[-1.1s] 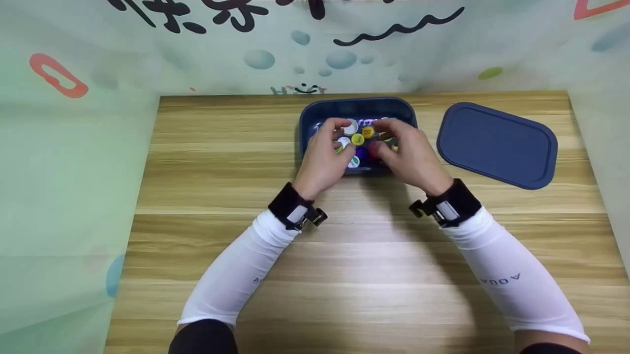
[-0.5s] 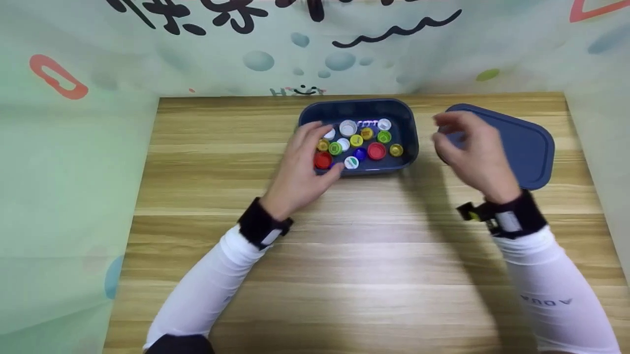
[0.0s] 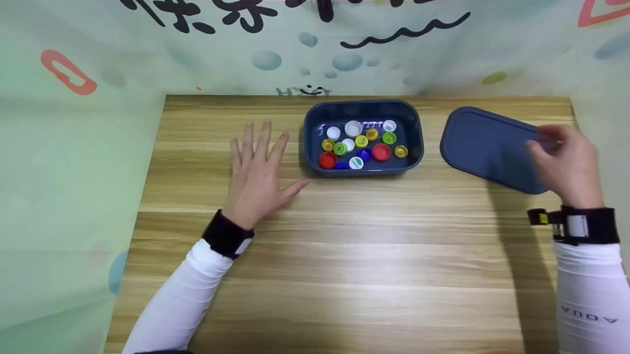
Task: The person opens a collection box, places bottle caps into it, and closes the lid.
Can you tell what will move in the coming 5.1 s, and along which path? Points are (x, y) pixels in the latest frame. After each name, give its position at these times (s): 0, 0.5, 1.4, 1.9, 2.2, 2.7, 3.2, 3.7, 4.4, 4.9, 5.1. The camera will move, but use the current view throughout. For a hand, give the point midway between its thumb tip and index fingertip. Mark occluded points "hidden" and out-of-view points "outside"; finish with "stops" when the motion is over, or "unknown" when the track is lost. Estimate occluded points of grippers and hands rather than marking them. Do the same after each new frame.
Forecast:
dark blue box lid: (499, 149) (499, 150) (474, 200) (431, 222) (400, 225) (371, 225) (368, 224) (368, 224) (369, 225) (368, 220) (368, 218)
left hand: (295, 152) (287, 158) (289, 170) (297, 186) (305, 201) (318, 204) (312, 201) (308, 201) (312, 205) (312, 201) (310, 199)
right hand: (532, 127) (565, 155) (531, 197) (483, 213) (453, 214) (422, 213) (420, 212) (423, 212) (423, 213) (421, 210) (423, 205)

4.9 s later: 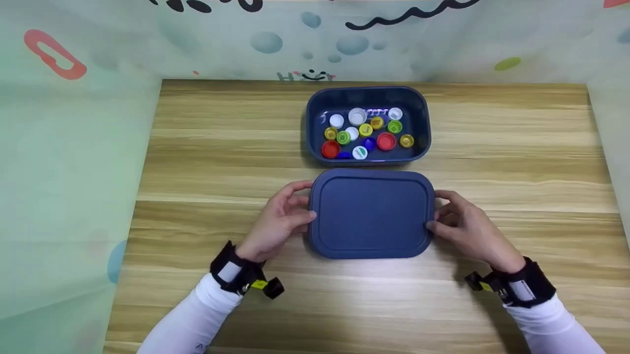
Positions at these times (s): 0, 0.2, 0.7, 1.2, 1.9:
dark blue box lid: (372, 213) (372, 211) (375, 181) (374, 132) (369, 118)
left hand: (314, 193) (312, 190) (306, 173) (305, 133) (310, 118)
right hand: (427, 202) (429, 197) (440, 170) (439, 129) (425, 114)

